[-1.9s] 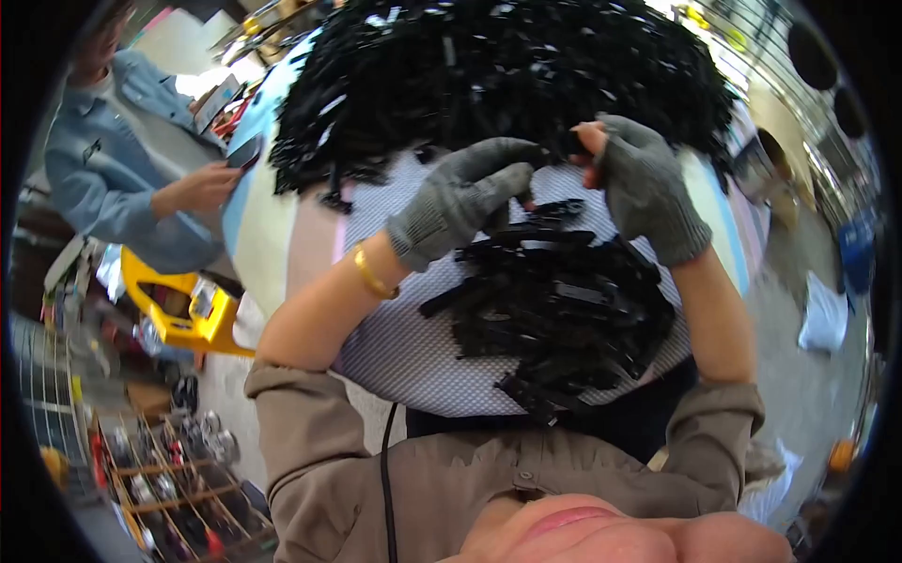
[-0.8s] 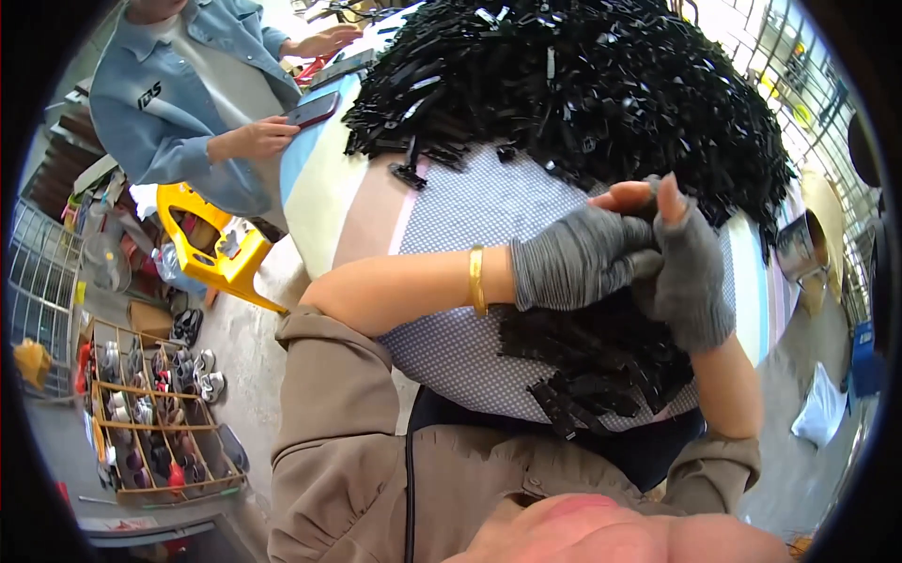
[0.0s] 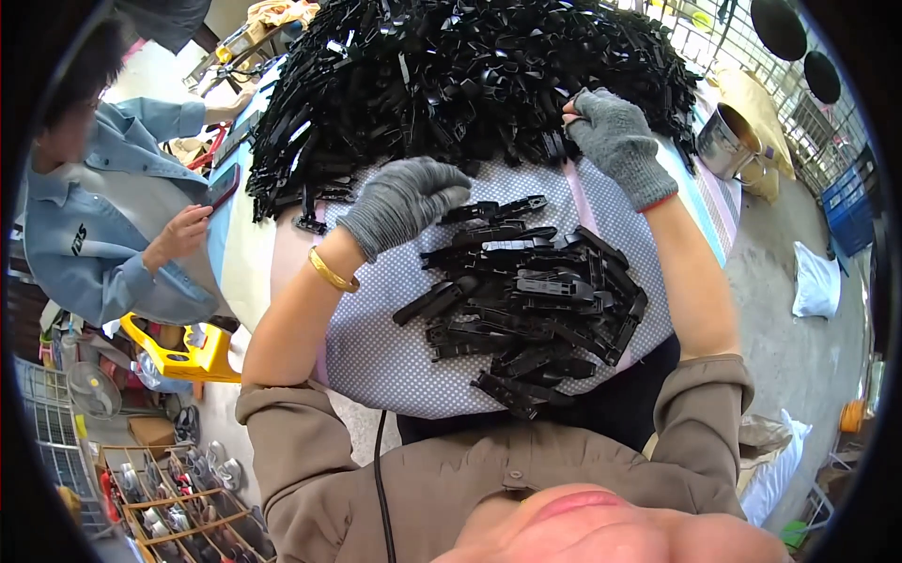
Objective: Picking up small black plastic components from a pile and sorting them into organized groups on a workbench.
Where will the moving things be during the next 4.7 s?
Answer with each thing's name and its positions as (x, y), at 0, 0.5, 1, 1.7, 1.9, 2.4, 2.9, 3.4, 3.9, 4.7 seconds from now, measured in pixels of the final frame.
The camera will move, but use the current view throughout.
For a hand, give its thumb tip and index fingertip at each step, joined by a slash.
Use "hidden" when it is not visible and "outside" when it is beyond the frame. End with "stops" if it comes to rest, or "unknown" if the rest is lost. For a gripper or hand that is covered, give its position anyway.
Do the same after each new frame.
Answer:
black plastic clip: hidden hidden (426, 130) (507, 166) (502, 160) (519, 175) (525, 180) (566, 197) hidden hidden
left hand: (461, 196)/(464, 185) (434, 152)/(440, 131) (415, 113)/(423, 113) (500, 193)/(510, 169) (492, 183)/(504, 170) (506, 187)/(515, 178) (504, 192)/(497, 192) (564, 221)/(563, 208) (503, 207)/(514, 184) (412, 141)/(396, 124)
right hand: (565, 118)/(572, 112) (569, 149)/(567, 136) (574, 142)/(584, 133) (520, 163)/(514, 158) (528, 138)/(516, 137) (529, 161)/(523, 159) (521, 161)/(520, 170) (598, 84)/(521, 124) (582, 149)/(584, 139) (557, 170)/(551, 165)

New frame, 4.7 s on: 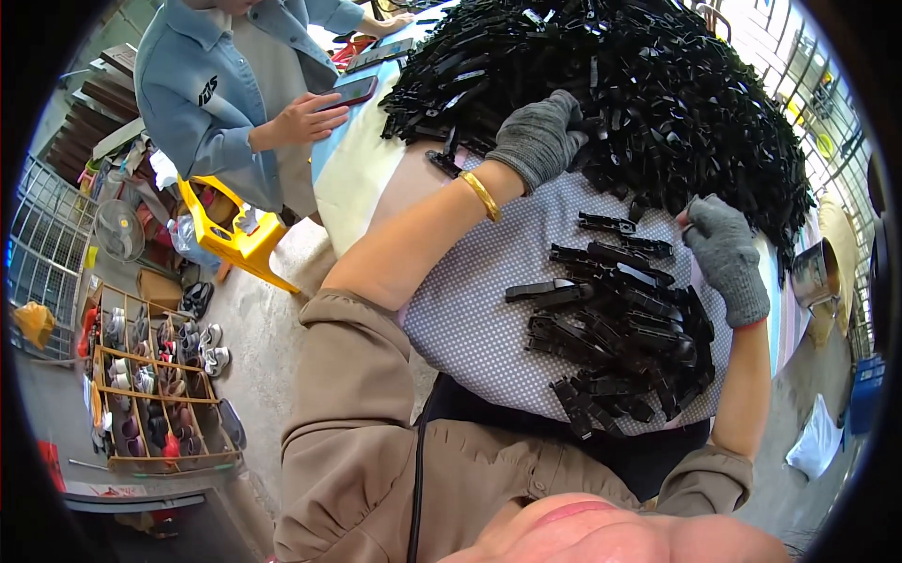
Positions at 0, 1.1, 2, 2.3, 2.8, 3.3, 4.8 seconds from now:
black plastic clip: (585, 127) (666, 217) hidden hidden (680, 310) stops
left hand: (577, 139)/(567, 116) (653, 223)/(650, 212) (678, 272)/(684, 257) (663, 317)/(681, 290) (625, 210)/(643, 204) (638, 186)/(663, 185) (647, 213)/(642, 212)
right hand: (688, 229)/(686, 222) (680, 209)/(676, 206) (712, 189)/(653, 199) (755, 178)/(745, 185) (701, 213)/(704, 200) (702, 236)/(706, 224) (685, 216)/(675, 204)

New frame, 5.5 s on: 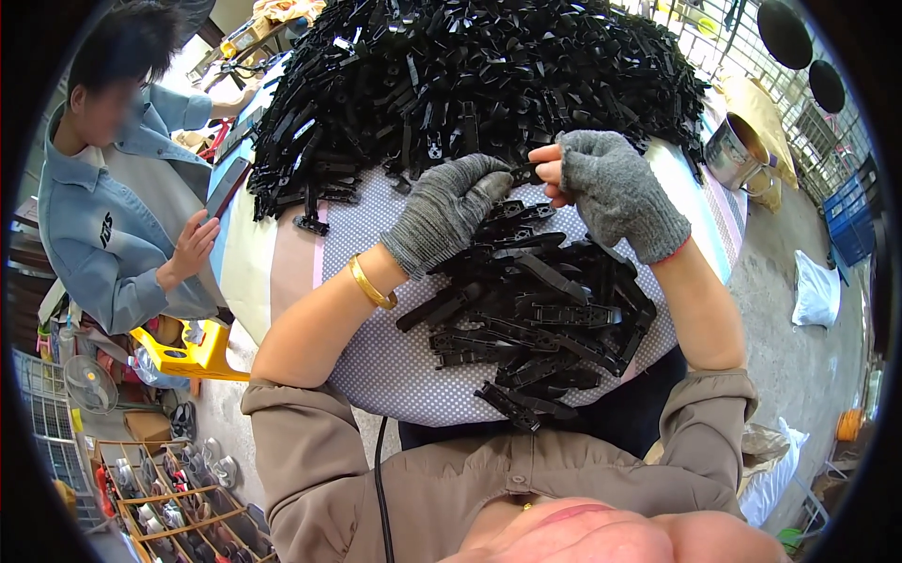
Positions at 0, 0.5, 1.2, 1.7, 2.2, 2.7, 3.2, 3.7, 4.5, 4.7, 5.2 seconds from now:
black plastic clip: hidden hidden hidden hidden (467, 144) (530, 173) (553, 205) hidden hidden hidden hidden
black plastic clip: hidden hidden hidden hidden hidden hidden hidden hidden (450, 162) (480, 141) (515, 154)
left hand: (505, 178)/(506, 170) (550, 218)/(556, 201) (475, 163)/(476, 162) (486, 133)/(453, 109) (456, 122)/(464, 113) (513, 185)/(519, 178) (554, 219)/(554, 206) (565, 311)/(578, 266) (438, 161)/(419, 136) (474, 170)/(459, 125) (498, 152)/(494, 136)
right hand: (544, 162)/(533, 163) (554, 127)/(495, 173) (582, 163)/(593, 154) (574, 164)/(579, 154) (544, 179)/(552, 172) (540, 152)/(541, 165) (554, 131)/(515, 180) (524, 164)/(525, 153) (531, 176)/(532, 172) (526, 162)/(518, 160) (543, 143)/(529, 142)

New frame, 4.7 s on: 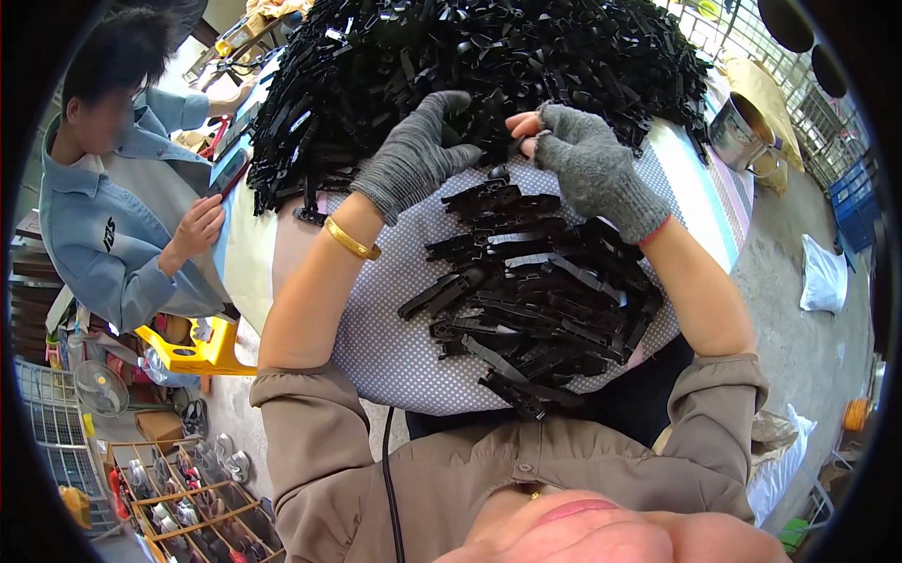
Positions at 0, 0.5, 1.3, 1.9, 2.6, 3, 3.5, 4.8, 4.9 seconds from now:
black plastic clip: (476, 124) (511, 135) (522, 145) (561, 193) hidden hidden hidden hidden hidden
black plastic clip: hidden hidden hidden hidden hidden (511, 172) (500, 151) (534, 161) (556, 177)
left hand: (472, 154)/(455, 109) (493, 134)/(489, 118) (505, 159)/(505, 147) (561, 214)/(564, 188) (512, 152)/(524, 162) (501, 183)/(505, 165) (492, 157)/(494, 142) (517, 173)/(518, 165) (544, 191)/(548, 175)
right hand: (523, 144)/(516, 142) (540, 123)/(526, 123) (543, 129)/(534, 133) (572, 87)/(514, 140) (529, 175)/(537, 156) (573, 131)/(585, 131) (576, 137)/(575, 123) (537, 131)/(535, 144) (544, 107)/(516, 154)

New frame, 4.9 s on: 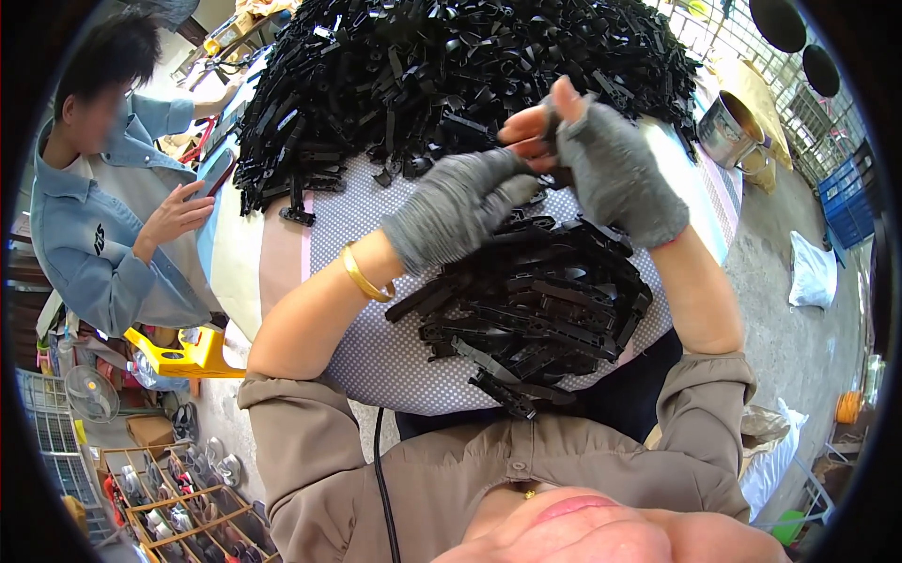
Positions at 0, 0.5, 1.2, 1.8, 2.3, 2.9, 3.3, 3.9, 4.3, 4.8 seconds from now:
black plastic clip: hidden hidden (494, 156) (487, 128) (516, 146) (516, 157) (547, 176) hidden hidden hidden
black plastic clip: hidden hidden hidden hidden hidden hidden hidden hidden (401, 121) (517, 154)
left hand: (535, 190)/(538, 174) (562, 290)/(573, 248) (495, 155)/(497, 147) (478, 135)/(492, 137) (496, 161)/(500, 153) (493, 169)/(495, 161) (526, 185)/(529, 182) (523, 258)/(527, 204) (403, 124)/(380, 113) (503, 180)/(515, 153)
right hand: (536, 106)/(507, 154) (560, 88)/(563, 103) (568, 120)/(587, 129) (543, 142)/(547, 127) (535, 136)/(524, 131) (528, 141)/(522, 141) (551, 88)/(516, 144) (530, 126)/(533, 122) (528, 136)/(532, 125) (522, 174)/(516, 147)

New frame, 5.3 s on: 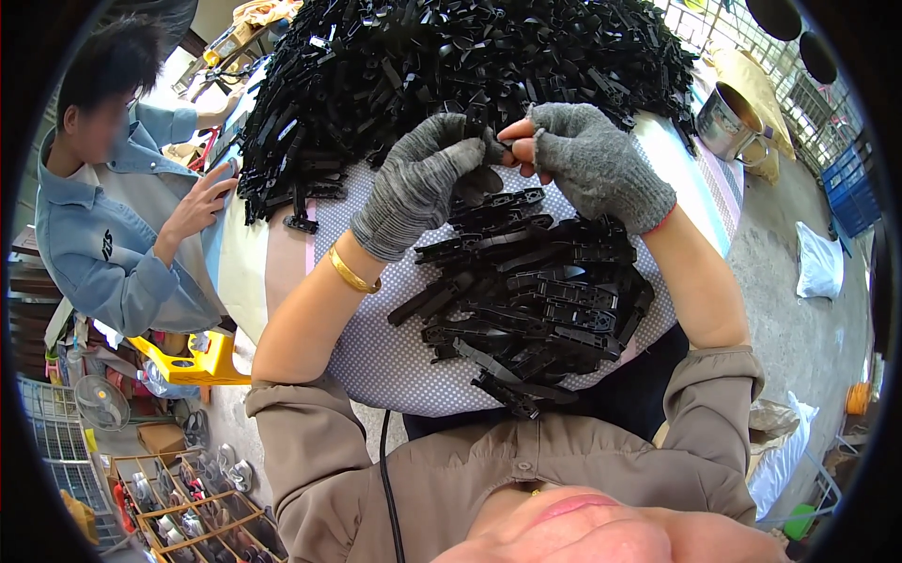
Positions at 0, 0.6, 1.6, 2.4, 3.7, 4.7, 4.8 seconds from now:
black plastic clip: (482, 134) (513, 149) hidden hidden hidden hidden hidden
black plastic clip: hidden hidden hidden (466, 133) (534, 178) hidden hidden
black plastic clip: hidden hidden hidden hidden hidden (465, 135) (471, 117)
left hand: (476, 150)/(486, 134) (495, 166)/(502, 154) (544, 268)/(556, 227) (480, 155)/(487, 142) (531, 195)/(530, 193) (452, 141)/(455, 119) (460, 138)/(458, 114)
right hand: (516, 142)/(505, 141) (523, 140)/(526, 150) (520, 155)/(534, 132) (535, 152)/(531, 140) (526, 107)/(490, 151) (508, 149)/(516, 142) (515, 140)/(522, 134)

